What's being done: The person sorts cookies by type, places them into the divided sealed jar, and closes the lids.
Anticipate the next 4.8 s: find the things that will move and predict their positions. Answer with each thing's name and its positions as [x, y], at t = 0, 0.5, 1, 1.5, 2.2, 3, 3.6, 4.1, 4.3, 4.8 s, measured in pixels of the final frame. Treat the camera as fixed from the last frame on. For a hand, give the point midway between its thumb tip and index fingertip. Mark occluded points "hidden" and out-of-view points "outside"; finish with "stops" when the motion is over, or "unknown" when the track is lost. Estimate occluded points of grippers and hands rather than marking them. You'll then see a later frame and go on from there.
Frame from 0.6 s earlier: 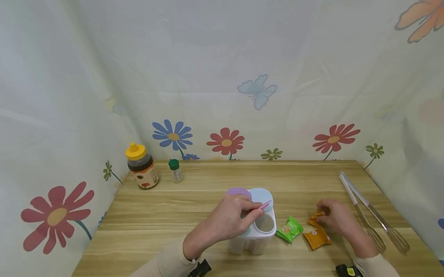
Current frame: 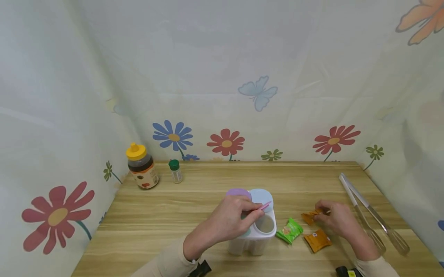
orange cookie packet: [311, 216] [306, 212] [303, 210] [301, 212] [294, 209] [287, 211] [279, 213] [274, 213] [272, 214] [266, 222]
right hand: [308, 213] [306, 209] [303, 203] [301, 199] [295, 197] [290, 198] [283, 201] [280, 203] [278, 205] [268, 215]

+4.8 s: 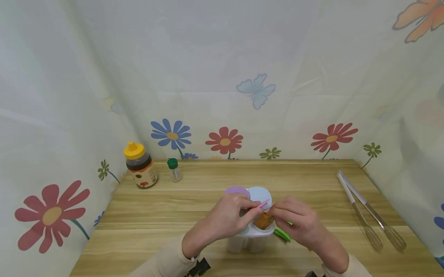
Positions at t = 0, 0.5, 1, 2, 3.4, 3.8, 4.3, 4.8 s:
right hand: [266, 213] [261, 219] [258, 225] [272, 216] [291, 207] [295, 206] [298, 209] [301, 210]

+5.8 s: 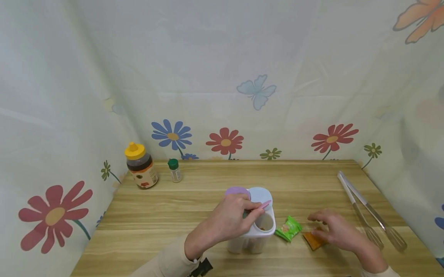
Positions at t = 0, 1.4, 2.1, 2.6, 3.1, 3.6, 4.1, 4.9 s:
orange cookie packet: [315, 239] [315, 240] [315, 228] [312, 221] [308, 220] [305, 216] [302, 214] [298, 209]
right hand: [303, 223] [305, 236] [308, 225] [307, 219] [303, 217] [299, 213] [298, 212] [295, 207]

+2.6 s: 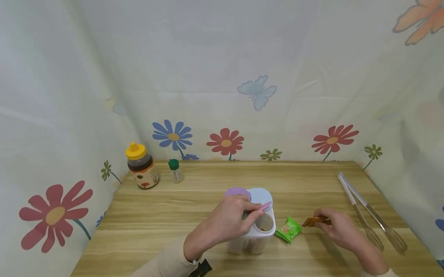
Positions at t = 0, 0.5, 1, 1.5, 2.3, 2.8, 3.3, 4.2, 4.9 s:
orange cookie packet: [312, 222] [308, 220] [305, 217] [302, 215] [298, 210] [294, 207] [291, 206] [279, 209] [271, 212]
right hand: [307, 220] [303, 218] [299, 214] [298, 213] [295, 208] [293, 204] [289, 201] [279, 205] [272, 208]

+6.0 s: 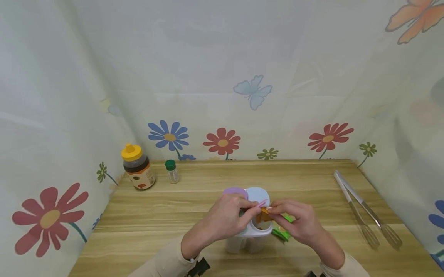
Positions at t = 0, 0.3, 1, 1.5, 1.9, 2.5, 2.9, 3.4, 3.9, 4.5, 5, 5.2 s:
orange cookie packet: [264, 215] [261, 217] [257, 221] [258, 222] [258, 223] [258, 223] hidden hidden hidden hidden hidden hidden
pink flip lid: [260, 205] [261, 204] [260, 204] [261, 205] [261, 204] [262, 210] [262, 214] [261, 219] stops
left hand: [256, 206] [256, 206] [256, 207] [256, 207] [256, 207] [257, 212] [258, 216] [259, 223] [258, 227] [257, 230] [257, 229] [251, 226]
right hand: [265, 212] [262, 216] [257, 222] [261, 227] [263, 227] [266, 219] [265, 216] [267, 214] [268, 212] [266, 208] stops

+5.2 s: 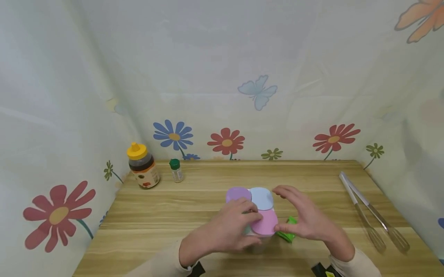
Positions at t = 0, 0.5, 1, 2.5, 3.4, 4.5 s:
pink flip lid: [264, 222] [263, 222] [263, 222] [266, 217] stops
left hand: [255, 227] [239, 214] [231, 209] [232, 208] unknown

